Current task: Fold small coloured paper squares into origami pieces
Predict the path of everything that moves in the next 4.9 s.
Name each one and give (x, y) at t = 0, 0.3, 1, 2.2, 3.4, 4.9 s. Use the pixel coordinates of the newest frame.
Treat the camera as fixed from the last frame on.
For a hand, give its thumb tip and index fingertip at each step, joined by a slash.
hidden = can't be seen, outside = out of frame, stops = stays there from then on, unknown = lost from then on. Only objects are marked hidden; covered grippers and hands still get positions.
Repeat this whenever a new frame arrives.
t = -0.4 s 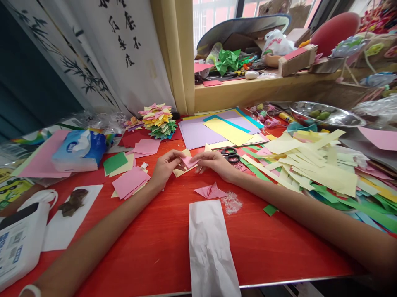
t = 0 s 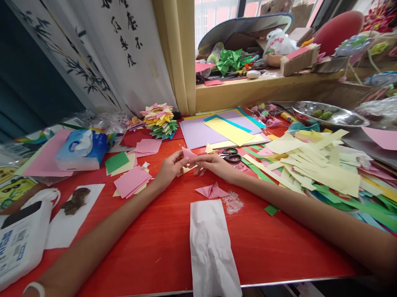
pink folded origami paper: (189, 155) (191, 160) (195, 163) (193, 168) (195, 170) (191, 173)
left hand: (188, 158)/(190, 158) (188, 159)/(193, 156) (190, 163)/(193, 156) (192, 163)/(193, 162) (194, 166)/(192, 167) (193, 166)/(193, 166)
right hand: (197, 164)/(189, 165) (196, 162)/(194, 151) (199, 156)/(194, 156) (196, 161)/(200, 162) (196, 163)/(200, 164) (195, 166)/(198, 172)

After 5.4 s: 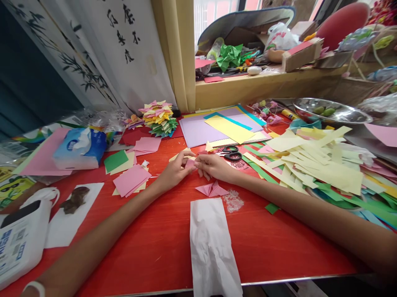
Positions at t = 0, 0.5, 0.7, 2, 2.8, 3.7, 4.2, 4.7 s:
pink folded origami paper: (191, 165) (190, 168) (190, 168) (193, 156) (193, 159) (191, 160) (195, 167) (194, 163)
left hand: (195, 167)/(195, 158) (190, 161)/(190, 166) (190, 161)/(188, 166) (188, 159)/(189, 159) (192, 161)/(190, 161) (192, 164)/(192, 150) (194, 163)/(192, 163) (196, 166)/(196, 153)
right hand: (195, 164)/(199, 170) (194, 164)/(201, 173) (195, 163)/(201, 171) (198, 156)/(196, 155) (195, 161)/(196, 161) (196, 158)/(195, 154) (194, 164)/(199, 169) (196, 161)/(200, 167)

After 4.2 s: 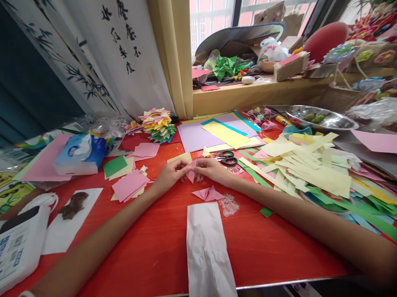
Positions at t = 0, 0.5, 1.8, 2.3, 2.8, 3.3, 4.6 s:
pink folded origami paper: (192, 172) (191, 168) (188, 170) (187, 173) (187, 166) (189, 173) (197, 159)
left hand: (191, 168)/(189, 168) (193, 171)/(193, 158) (188, 167)/(187, 172) (188, 167)/(187, 175) (184, 165)/(188, 170) (187, 168)/(189, 171) (191, 171)/(187, 156)
right hand: (191, 169)/(196, 174) (193, 166)/(196, 172) (191, 167)/(193, 176) (190, 173)/(196, 182) (190, 169)/(195, 178) (189, 179)/(197, 182) (212, 145)/(215, 160)

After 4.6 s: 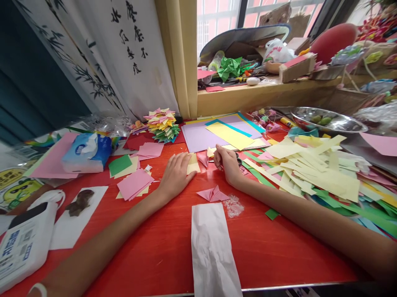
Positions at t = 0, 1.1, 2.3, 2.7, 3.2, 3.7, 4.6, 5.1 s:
pale yellow paper square: (190, 163) (187, 168) (202, 168) (202, 167) (203, 170) (201, 173) (200, 174) (196, 171)
left hand: (196, 171)/(192, 155) (180, 158)/(179, 158) (194, 171)/(196, 171) (193, 171)/(195, 171) (194, 170)/(195, 170) (192, 165)/(195, 163) (192, 167)/(192, 164) (189, 162)/(189, 158)
right hand: (218, 145)/(220, 161) (194, 167)/(196, 163) (201, 159)/(198, 163) (202, 160)/(198, 163) (199, 167)/(196, 164) (198, 171)/(197, 170) (196, 172)/(197, 174) (195, 172)/(196, 175)

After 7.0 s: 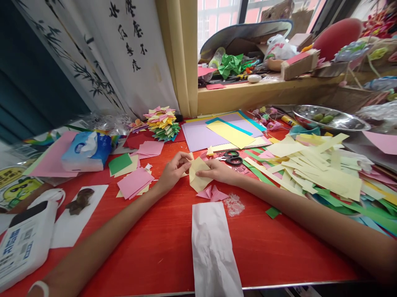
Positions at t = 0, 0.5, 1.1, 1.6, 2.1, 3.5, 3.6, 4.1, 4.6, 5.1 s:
pale yellow paper square: (200, 174) (200, 172) (201, 166) (201, 166) (198, 169) (196, 171) stops
right hand: (197, 175)/(198, 177) (198, 171)/(196, 172) (200, 165)/(199, 168) (198, 164)/(197, 166) (202, 161)/(193, 155) (199, 162)/(190, 162) (199, 162)/(190, 162) (199, 164)/(191, 164) (199, 164)/(197, 172) (199, 164)/(197, 171)

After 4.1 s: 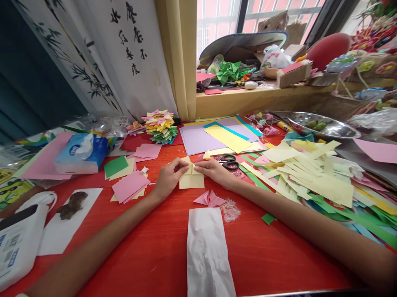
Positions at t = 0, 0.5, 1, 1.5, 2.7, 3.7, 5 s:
left hand: (190, 167)/(188, 168) (189, 169)/(189, 170) (190, 169)/(189, 170) (191, 169)/(190, 170) (191, 168)/(191, 173) (189, 167)/(189, 164) (191, 177)/(196, 175)
right hand: (196, 168)/(188, 168) (195, 168)/(194, 176) (196, 168)/(194, 175) (195, 167)/(194, 176) (193, 169)/(200, 176) (196, 165)/(197, 173) (198, 164)/(196, 169)

